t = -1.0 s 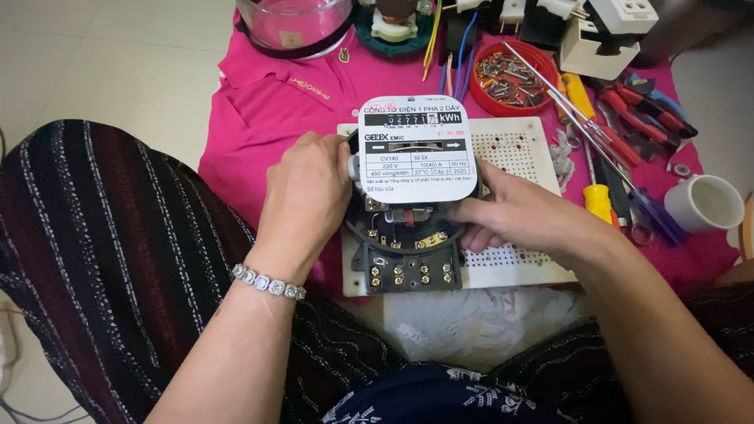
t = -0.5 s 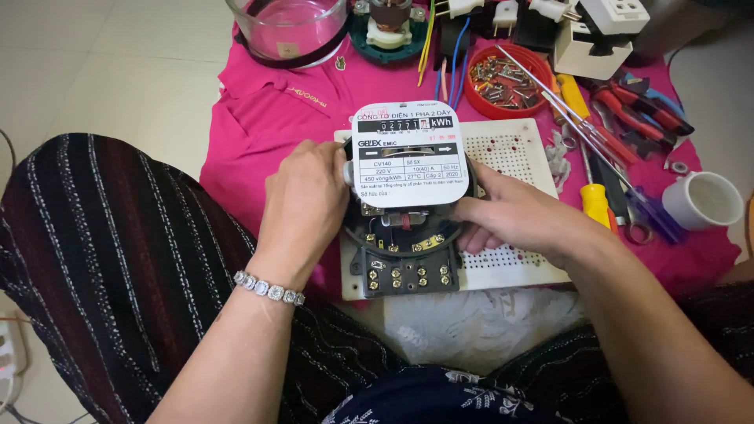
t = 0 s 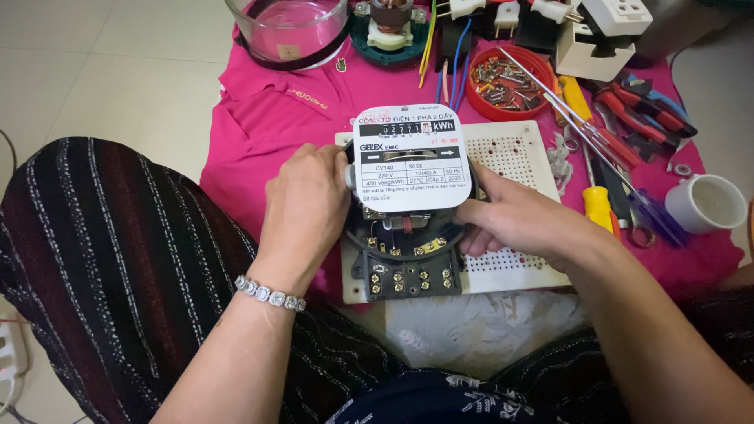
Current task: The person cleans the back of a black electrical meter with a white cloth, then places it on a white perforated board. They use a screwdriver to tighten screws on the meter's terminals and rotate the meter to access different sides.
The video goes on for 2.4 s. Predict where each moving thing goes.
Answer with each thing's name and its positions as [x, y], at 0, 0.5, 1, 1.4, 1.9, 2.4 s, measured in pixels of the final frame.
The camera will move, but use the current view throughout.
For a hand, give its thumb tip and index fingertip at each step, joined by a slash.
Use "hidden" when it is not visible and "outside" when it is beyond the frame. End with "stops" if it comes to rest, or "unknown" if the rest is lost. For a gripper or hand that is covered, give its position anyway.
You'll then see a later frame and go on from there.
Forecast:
left hand: [339, 155]/[348, 162] [338, 155]/[349, 164] [339, 154]/[348, 166] [338, 153]/[348, 162] [341, 153]/[348, 162] [345, 140]/[349, 158]

